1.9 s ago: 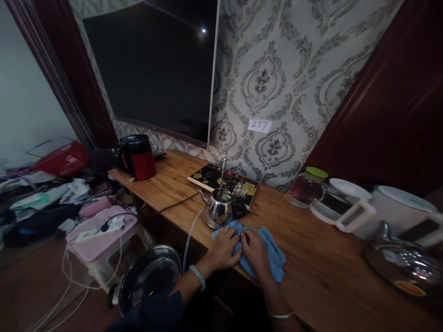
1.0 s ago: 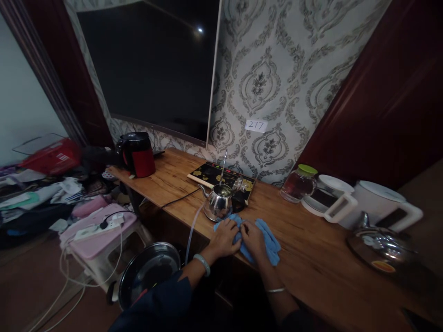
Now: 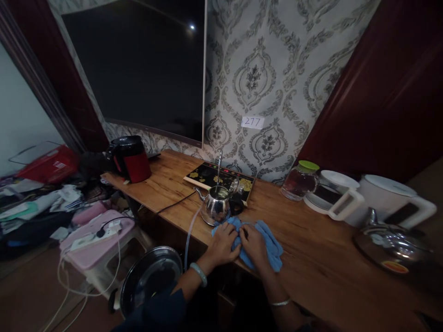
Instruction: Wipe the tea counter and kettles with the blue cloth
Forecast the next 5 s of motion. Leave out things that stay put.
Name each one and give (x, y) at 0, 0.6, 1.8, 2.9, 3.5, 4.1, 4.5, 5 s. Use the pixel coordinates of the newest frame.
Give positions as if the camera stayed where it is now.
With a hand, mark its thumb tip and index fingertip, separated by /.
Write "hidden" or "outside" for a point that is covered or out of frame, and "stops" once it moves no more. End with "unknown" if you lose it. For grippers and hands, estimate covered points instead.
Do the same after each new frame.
blue cloth: (262, 241) (261, 241) hidden (242, 233) (244, 237) (200, 221) (211, 216) (212, 212)
small steel gooseneck kettle: (217, 206) (217, 206) (217, 206) (217, 206) (217, 206) (217, 206) (221, 198) (221, 197)

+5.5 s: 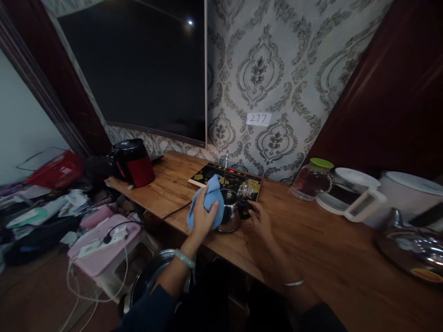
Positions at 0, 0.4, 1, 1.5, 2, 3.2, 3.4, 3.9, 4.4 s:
blue cloth: (208, 205) (207, 220) (259, 252) (261, 228) (257, 198) (261, 200) (258, 193) (223, 185) (237, 192)
left hand: (215, 203)/(209, 189) (216, 229)/(217, 216) (259, 248)/(260, 232) (220, 216)/(211, 202) (227, 222)/(212, 204) stops
right hand: (249, 209)/(246, 202) (248, 209)/(246, 202) (256, 247)/(260, 225) (261, 219)/(259, 210) (250, 188)/(243, 182) (251, 196)/(248, 195) (255, 186)/(249, 183) (219, 182)/(215, 183) (230, 184)/(232, 190)

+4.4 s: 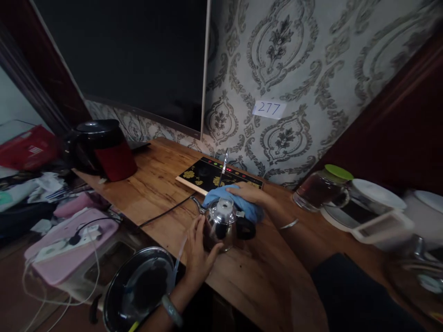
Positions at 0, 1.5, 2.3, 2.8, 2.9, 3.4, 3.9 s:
blue cloth: (233, 200) (218, 280) (160, 195) stops
small steel gooseneck kettle: (221, 225) (221, 241) (221, 241) (225, 236) (227, 238) (233, 262) (284, 290)
left hand: (218, 240)/(203, 217) (220, 304)/(208, 252) (169, 199)/(155, 179) (208, 239)/(203, 217) (210, 239)/(205, 216) (219, 255)/(208, 223) (244, 283)/(242, 252)
right hand: (226, 190)/(228, 196) (217, 281)/(213, 264) (254, 241)/(260, 223) (244, 228)/(245, 225) (242, 234)/(245, 234) (242, 245)/(248, 253) (301, 283)/(302, 293)

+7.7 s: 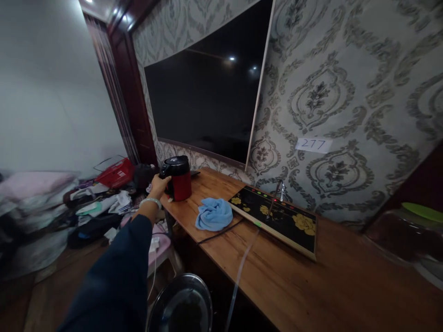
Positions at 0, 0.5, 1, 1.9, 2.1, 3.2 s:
red and black electric kettle: (178, 179) (178, 185) (185, 204) outside outside (337, 314)
round black kettle lid: (176, 160) (176, 166) (186, 184) (237, 281) (256, 287) (381, 260)
left hand: (171, 177)/(166, 176) (178, 178)/(173, 183) unknown

